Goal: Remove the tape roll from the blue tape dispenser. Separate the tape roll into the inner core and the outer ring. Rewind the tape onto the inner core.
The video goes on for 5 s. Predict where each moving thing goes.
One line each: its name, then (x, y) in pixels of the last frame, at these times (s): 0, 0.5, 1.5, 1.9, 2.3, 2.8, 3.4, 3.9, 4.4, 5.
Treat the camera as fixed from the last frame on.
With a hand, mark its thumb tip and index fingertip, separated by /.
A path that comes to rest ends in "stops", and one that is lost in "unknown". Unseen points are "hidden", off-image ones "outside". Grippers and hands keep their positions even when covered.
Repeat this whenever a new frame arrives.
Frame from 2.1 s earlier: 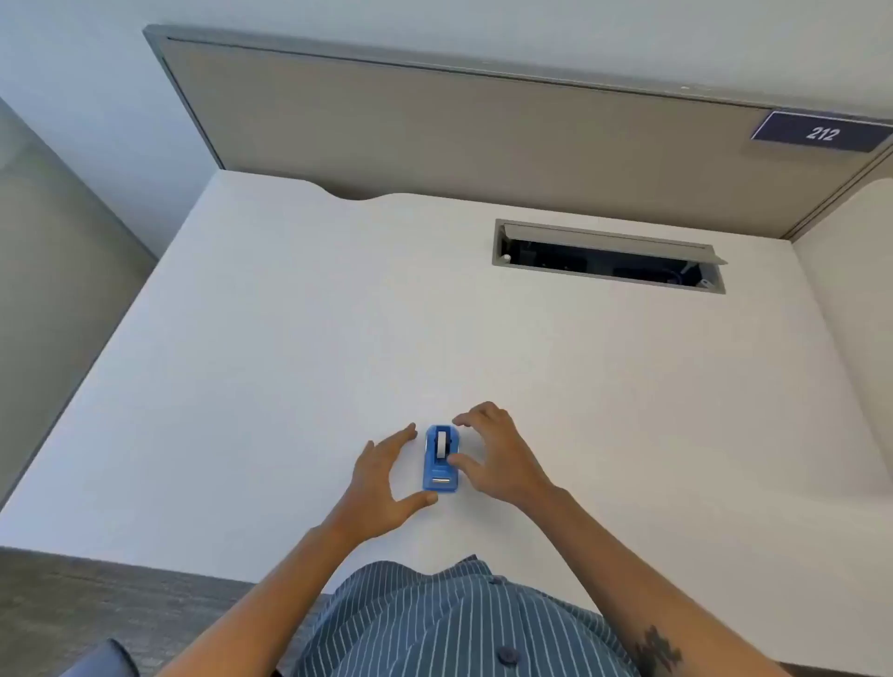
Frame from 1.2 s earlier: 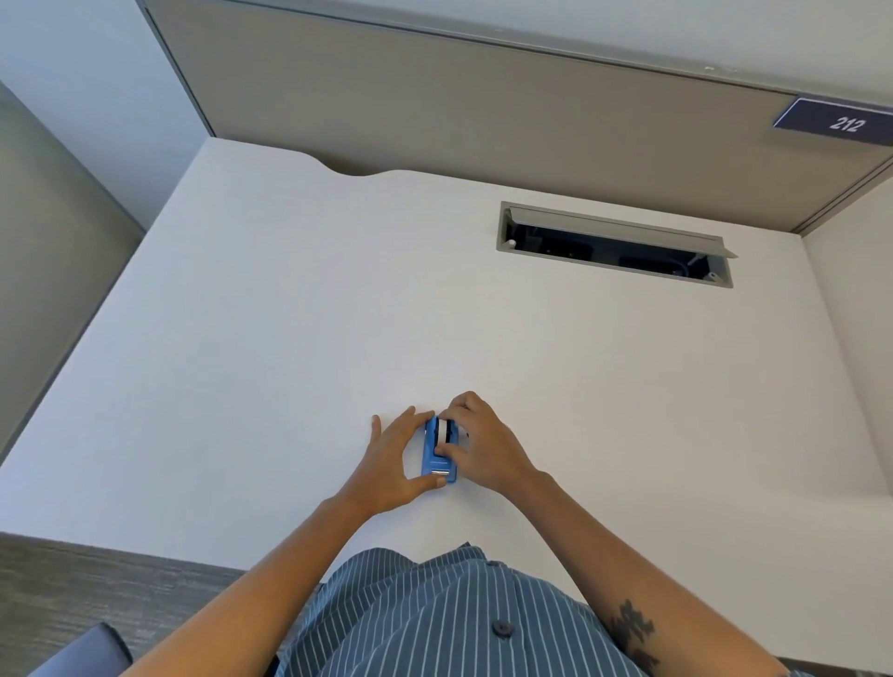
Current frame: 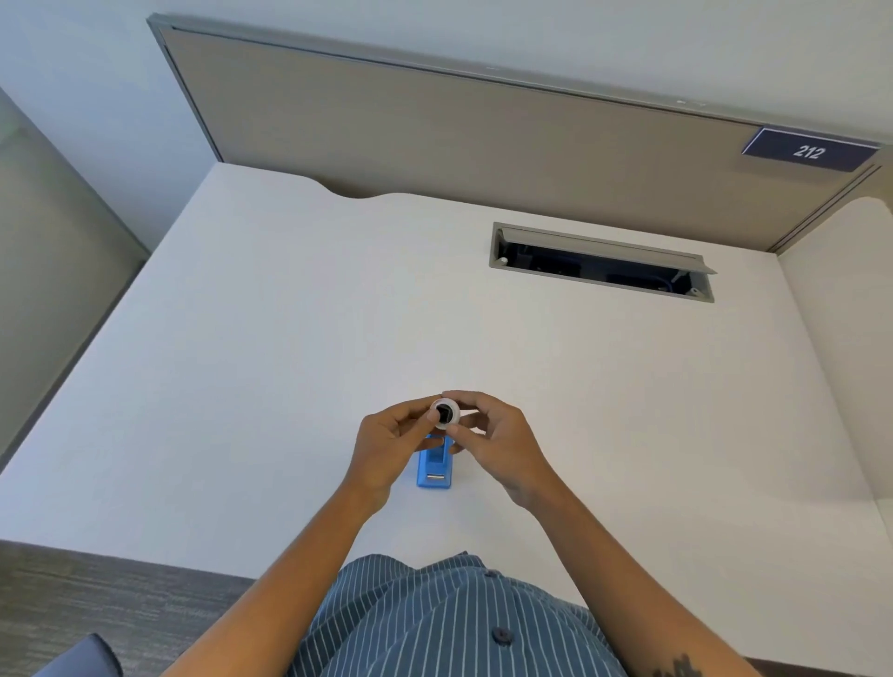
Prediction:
thin white tape ring: (445, 413) (452, 413) (463, 418) (460, 413) (465, 416) (470, 400) (497, 388) stops
black inner core: (445, 413) (452, 412) (462, 420) (459, 413) (468, 416) (501, 405) (533, 423) (540, 419) (544, 421) (551, 413)
clear tape roll: hidden (487, 448) (487, 448) (487, 448) (487, 448) (487, 448) (487, 448) (487, 448) (490, 448) (496, 407)
left hand: (434, 413)/(436, 397) (440, 408)/(445, 398) (452, 413)/(457, 406) (447, 410)/(453, 407) (455, 412)/(459, 408) (459, 395)/(459, 386) (485, 383)/(485, 385) (488, 390)/(485, 377) (499, 474)/(507, 424) (511, 396)/(502, 394)
right hand: (447, 424)/(444, 396) (463, 414)/(457, 397) (471, 416)/(464, 402) (465, 424)/(464, 394) (469, 424)/(467, 404) (499, 418)/(503, 397) (529, 435)/(536, 419) (537, 430)/(545, 415) (539, 432)/(547, 417) (547, 424)/(555, 407)

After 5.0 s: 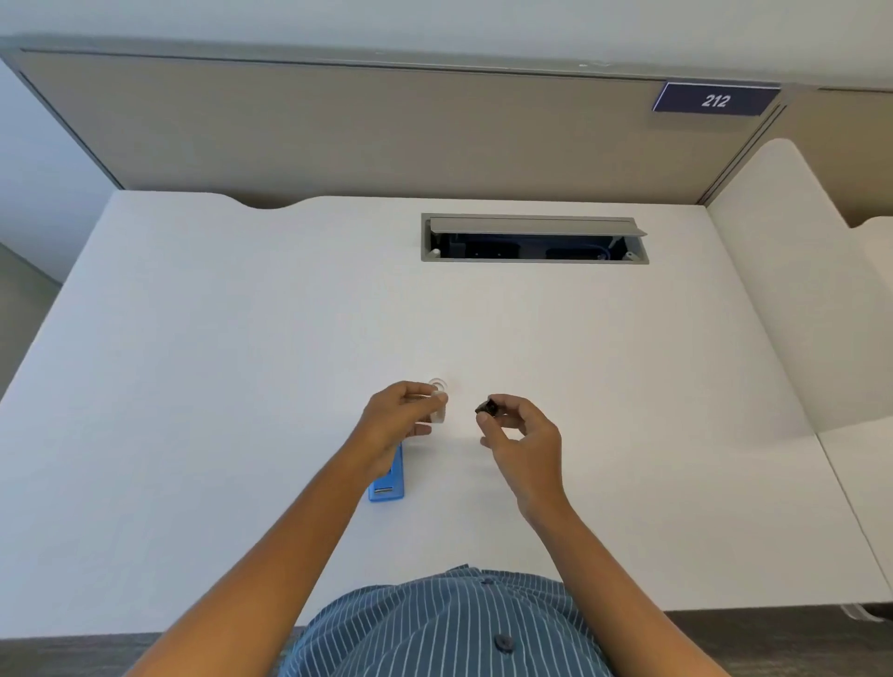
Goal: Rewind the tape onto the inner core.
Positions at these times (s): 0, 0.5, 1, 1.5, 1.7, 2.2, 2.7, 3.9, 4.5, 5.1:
black inner core: (487, 408) (463, 404) (449, 409) (446, 416) (448, 415) (447, 410) (445, 414) (438, 421) (418, 443) (376, 457)
clear tape roll: (438, 408) (438, 412) (436, 414) (437, 416) (441, 412) (442, 407) (442, 410) (444, 418) (427, 438) (389, 449)
left hand: (444, 397)/(438, 395) (437, 391)/(442, 399) (438, 390)/(446, 405) (446, 396)/(447, 409) (432, 384)/(447, 406) (436, 415)/(430, 384) (431, 425)/(436, 401) (432, 431)/(433, 407) (411, 452)/(412, 429) (371, 466)/(372, 447)
right hand: (484, 419)/(489, 401) (460, 412)/(463, 392) (453, 417)/(449, 393) (453, 426)/(444, 402) (455, 419)/(449, 396) (455, 417)/(452, 397) (457, 422)/(452, 397) (456, 429)/(449, 410) (435, 449)/(427, 433) (383, 478)/(382, 439)

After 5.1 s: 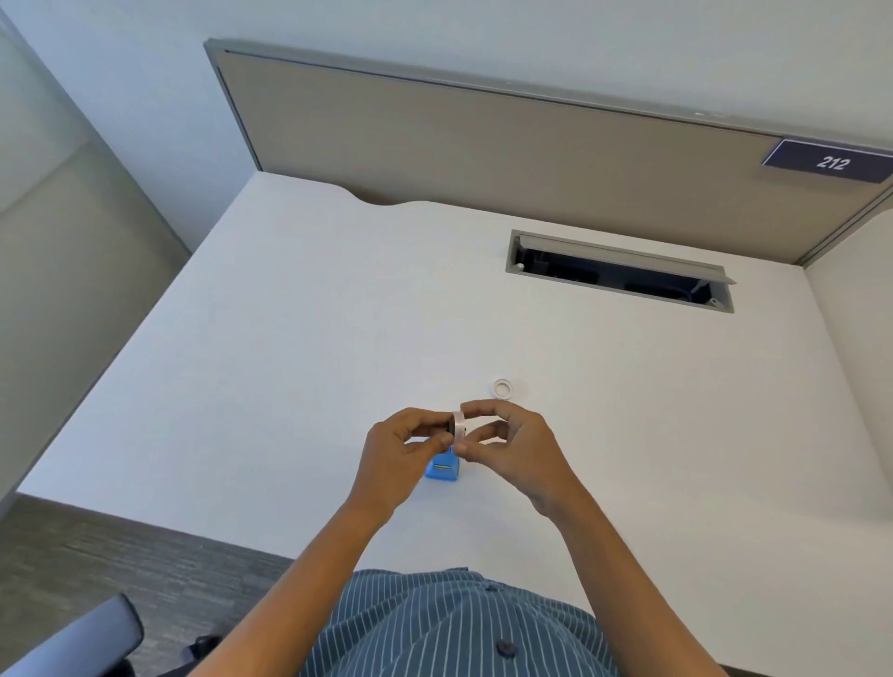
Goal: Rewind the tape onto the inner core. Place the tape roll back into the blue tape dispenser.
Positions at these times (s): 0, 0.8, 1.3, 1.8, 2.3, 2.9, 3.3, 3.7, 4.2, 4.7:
left hand: (444, 434)/(448, 417) (429, 458)/(421, 415) (442, 476)/(422, 411) (446, 471)/(427, 412) (447, 474)/(430, 412) stops
right hand: (456, 445)/(461, 411) (440, 449)/(445, 413) (440, 444)/(445, 413) (439, 444)/(444, 415) (438, 446)/(445, 416) (442, 440)/(441, 420) (446, 435)/(444, 423) (449, 434)/(448, 431) (454, 431)/(451, 434) (453, 441)/(452, 444)

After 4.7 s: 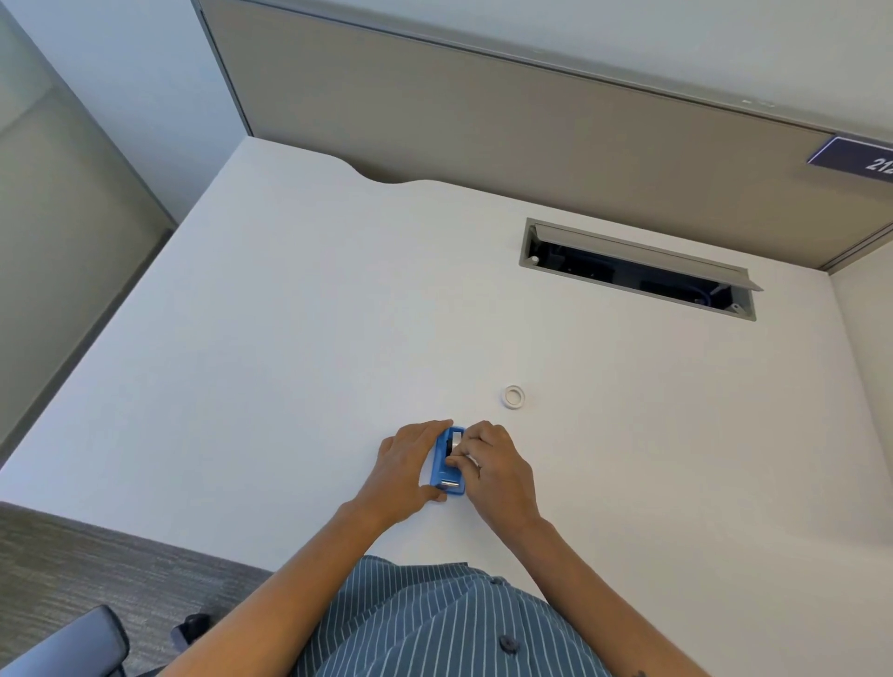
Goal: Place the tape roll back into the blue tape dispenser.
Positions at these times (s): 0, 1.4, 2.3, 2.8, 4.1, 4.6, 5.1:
right hand: (462, 456)/(461, 460) (465, 489)/(465, 491) (454, 507)/(455, 503) (454, 503)/(456, 499) (464, 484)/(472, 507) (457, 489)/(470, 504) (455, 490)/(473, 508)

